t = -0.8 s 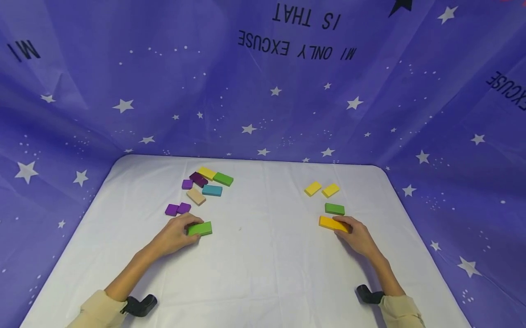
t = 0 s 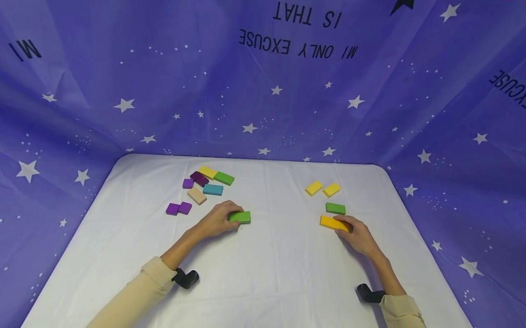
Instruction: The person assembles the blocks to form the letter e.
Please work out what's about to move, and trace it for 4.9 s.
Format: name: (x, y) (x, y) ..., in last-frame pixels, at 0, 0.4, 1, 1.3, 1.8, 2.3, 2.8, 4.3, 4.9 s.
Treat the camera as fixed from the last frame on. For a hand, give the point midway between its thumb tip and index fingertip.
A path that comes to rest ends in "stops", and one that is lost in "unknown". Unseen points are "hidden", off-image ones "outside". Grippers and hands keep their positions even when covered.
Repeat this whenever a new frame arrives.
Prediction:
green block: (239, 217) (250, 217) (252, 218) (251, 218) (251, 219) (251, 218) (252, 218) (257, 219) (257, 219)
long orange block: (334, 224) (335, 224) (322, 220) (309, 217) (292, 218) (284, 220) (279, 219) stops
left hand: (240, 219) (250, 219) (252, 219) (252, 219) (252, 220) (252, 220) (252, 220) (259, 230) unknown
right hand: (336, 225) (337, 225) (323, 221) (310, 218) (292, 220) (283, 222) (278, 221) (277, 221) (282, 217)

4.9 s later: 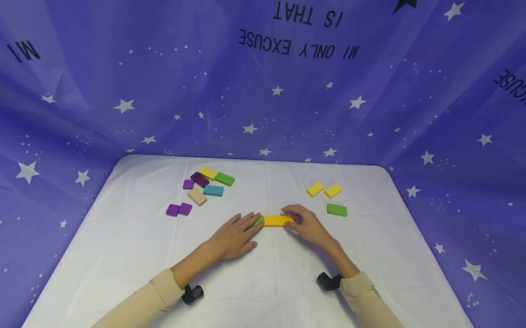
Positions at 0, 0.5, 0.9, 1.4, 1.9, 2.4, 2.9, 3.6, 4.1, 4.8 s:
green block: (337, 210) (337, 210) (337, 209) (338, 211) (330, 209) (310, 202) (294, 202) (290, 205) stops
right hand: (283, 218) (325, 208) (338, 209) (341, 212) (333, 211) (311, 206) (294, 205) (290, 210) stops

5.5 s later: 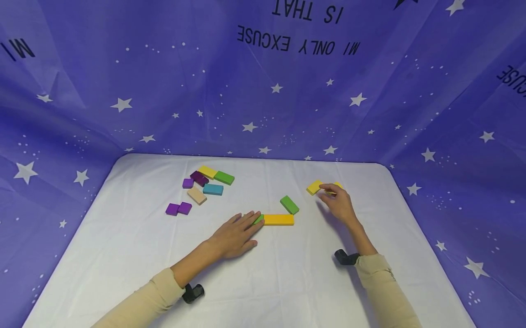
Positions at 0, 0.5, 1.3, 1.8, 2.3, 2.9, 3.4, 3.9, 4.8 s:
yellow block: (335, 186) (333, 189) (334, 191) (331, 190) (313, 185) (290, 183) (278, 188) (276, 191) (275, 193)
right hand: (320, 192) (335, 187) (338, 191) (335, 192) (316, 187) (292, 185) (279, 190) (276, 193) (277, 196)

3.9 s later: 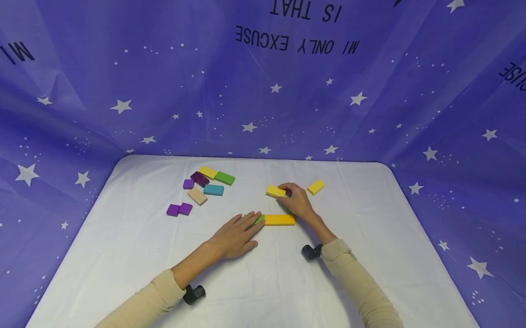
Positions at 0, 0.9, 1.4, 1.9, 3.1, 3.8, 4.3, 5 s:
yellow block: (316, 187) (316, 187) (316, 187) (316, 187) (315, 187) (308, 188) (293, 183) (267, 187)
right hand: (276, 193) (277, 196) (277, 196) (276, 196) (318, 185) (312, 188) (298, 184) (270, 187)

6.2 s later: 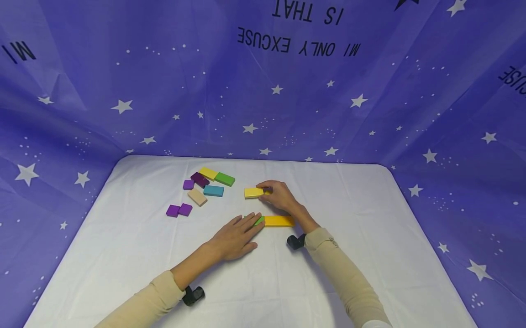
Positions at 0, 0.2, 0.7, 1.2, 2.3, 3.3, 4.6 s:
right hand: (257, 193) (257, 193) (258, 194) (258, 195) (276, 191) (285, 209) unknown

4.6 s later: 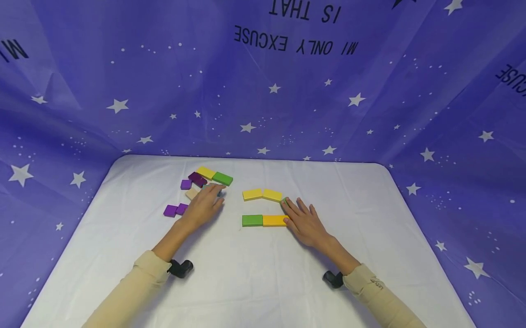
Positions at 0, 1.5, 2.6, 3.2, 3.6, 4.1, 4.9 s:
light blue block: (219, 193) (233, 202) stops
left hand: (222, 194) (231, 204) (233, 204) (233, 205) (233, 203) (204, 194) (193, 198)

